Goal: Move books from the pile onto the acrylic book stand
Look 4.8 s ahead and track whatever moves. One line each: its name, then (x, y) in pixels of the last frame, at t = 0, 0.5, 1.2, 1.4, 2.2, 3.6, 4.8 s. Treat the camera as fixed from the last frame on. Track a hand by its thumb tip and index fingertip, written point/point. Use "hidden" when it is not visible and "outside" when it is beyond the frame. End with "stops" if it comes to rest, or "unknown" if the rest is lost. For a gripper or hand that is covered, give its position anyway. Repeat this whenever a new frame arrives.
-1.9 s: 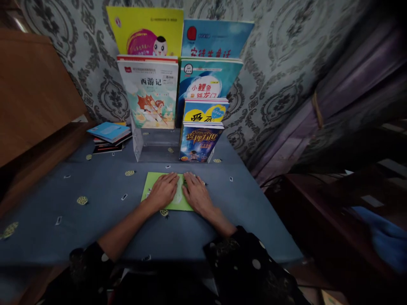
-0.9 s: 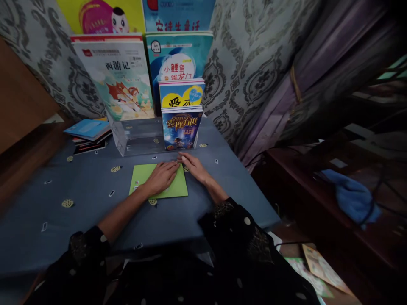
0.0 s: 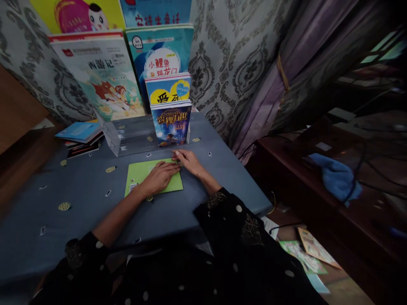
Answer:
left hand: (171, 175)/(183, 171) (172, 188)/(186, 185) (134, 170)/(142, 164) (124, 171)/(134, 164) (120, 182)/(130, 173) (117, 203)/(126, 196) (130, 179)/(133, 169)
right hand: (173, 150)/(169, 154) (173, 152)/(170, 157) (173, 157)/(169, 156) (168, 163)/(163, 162) (135, 175)/(129, 165) (130, 202)/(122, 193) (152, 178)/(148, 169)

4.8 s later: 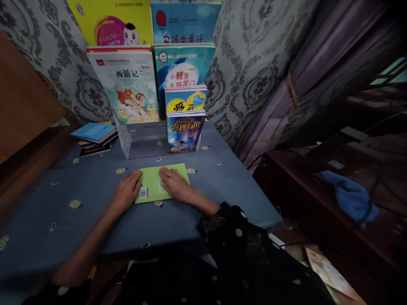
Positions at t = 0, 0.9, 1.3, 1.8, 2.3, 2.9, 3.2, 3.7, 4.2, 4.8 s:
green paperback with a boy on the cover: (163, 182) (163, 182) (163, 182) (163, 182) (164, 183) (163, 206) (164, 210) (170, 209) (161, 188) (162, 192)
left hand: (140, 181)/(143, 172) (133, 206)/(142, 193) (151, 208)/(161, 198) (185, 204)/(192, 196) (173, 208)/(178, 192) (164, 240)/(175, 220) (158, 235)/(174, 225) (148, 224)/(161, 212) (143, 167)/(141, 159) (148, 180)/(148, 171)
right hand: (161, 183)/(157, 173) (182, 175)/(177, 166) (182, 175)/(178, 166) (182, 174)/(177, 165) (181, 177)/(179, 167) (189, 235)/(188, 210) (194, 238)/(188, 219) (182, 203)/(175, 197) (179, 188)/(178, 185) (173, 180)/(168, 177)

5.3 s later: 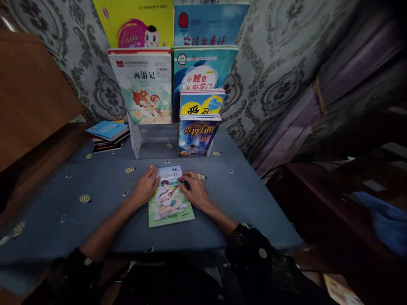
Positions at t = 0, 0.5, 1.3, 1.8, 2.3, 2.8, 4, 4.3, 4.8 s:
left hand: (158, 178)/(159, 169) (165, 177)/(168, 170) (177, 176)/(183, 169) (176, 177)/(182, 171) (152, 181)/(156, 174) (166, 181)/(171, 173) (189, 214)/(197, 203) (189, 210)/(197, 199) (151, 167)/(157, 159)
right hand: (180, 183)/(176, 181) (179, 183)/(176, 182) (180, 183)/(176, 181) (181, 183)/(175, 179) (180, 182)/(174, 177) (179, 168)/(173, 168) (180, 168)/(175, 166) (180, 170)/(176, 166) (175, 172)/(171, 169)

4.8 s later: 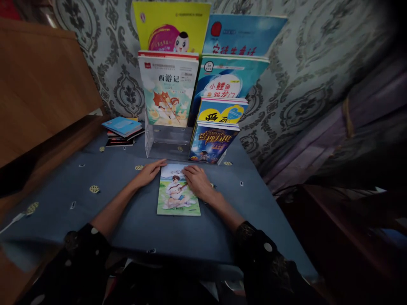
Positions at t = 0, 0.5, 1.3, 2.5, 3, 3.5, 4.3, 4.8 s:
left hand: (161, 168)/(167, 161) (160, 168)/(166, 159) (161, 170)/(167, 161) (188, 172)/(193, 168) (187, 172)/(193, 168) (186, 175)/(194, 173) (187, 189)/(198, 187) (189, 202)/(201, 200)
right hand: (184, 176)/(179, 172) (161, 178)/(157, 175) (158, 216)/(151, 212) (162, 221)/(153, 212) (181, 227)/(172, 219) (198, 220)/(189, 210) (201, 218)/(193, 209) (206, 216)/(200, 205)

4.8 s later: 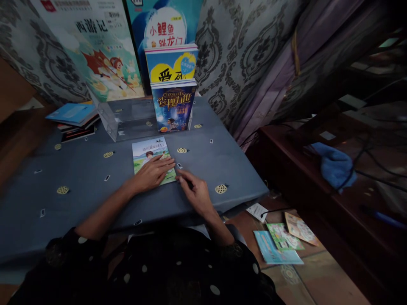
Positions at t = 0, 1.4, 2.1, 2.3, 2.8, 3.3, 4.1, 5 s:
left hand: (166, 171)/(177, 166) (157, 200)/(167, 184) (142, 201)/(151, 192) (142, 200)/(150, 189) (143, 200)/(150, 189) (145, 199)/(150, 188) (151, 158)/(153, 154) (172, 159)/(176, 150)
right hand: (180, 178)/(174, 170) (177, 180)/(170, 174) (136, 185)/(128, 181) (135, 172)/(129, 168) (147, 150)/(142, 145) (162, 156)/(159, 147) (170, 183)/(161, 169) (173, 182)/(164, 171)

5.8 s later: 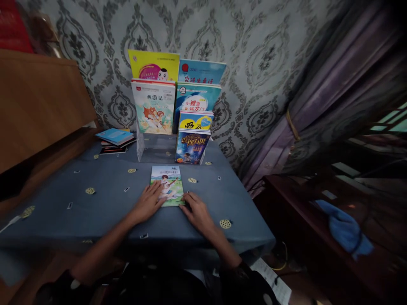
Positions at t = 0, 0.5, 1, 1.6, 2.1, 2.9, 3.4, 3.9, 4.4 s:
green paperback with a boy on the cover: (167, 185) (167, 186) (167, 182) (165, 199) (165, 198) (165, 198) (171, 170) (161, 171) (160, 166)
left hand: (164, 198)/(164, 185) (151, 173)/(151, 170) (162, 170)/(162, 170) (153, 205)/(161, 198) (154, 207)/(164, 202) (154, 208)/(162, 200) (157, 168)/(163, 165) (145, 156)/(153, 160) (152, 171)/(155, 166)
right hand: (181, 204)/(179, 203) (183, 189)/(180, 185) (177, 186)/(178, 186) (186, 197)/(176, 198) (147, 183)/(146, 176) (180, 256)/(168, 217) (184, 173)/(180, 167) (174, 168)/(173, 164) (171, 167)/(170, 164)

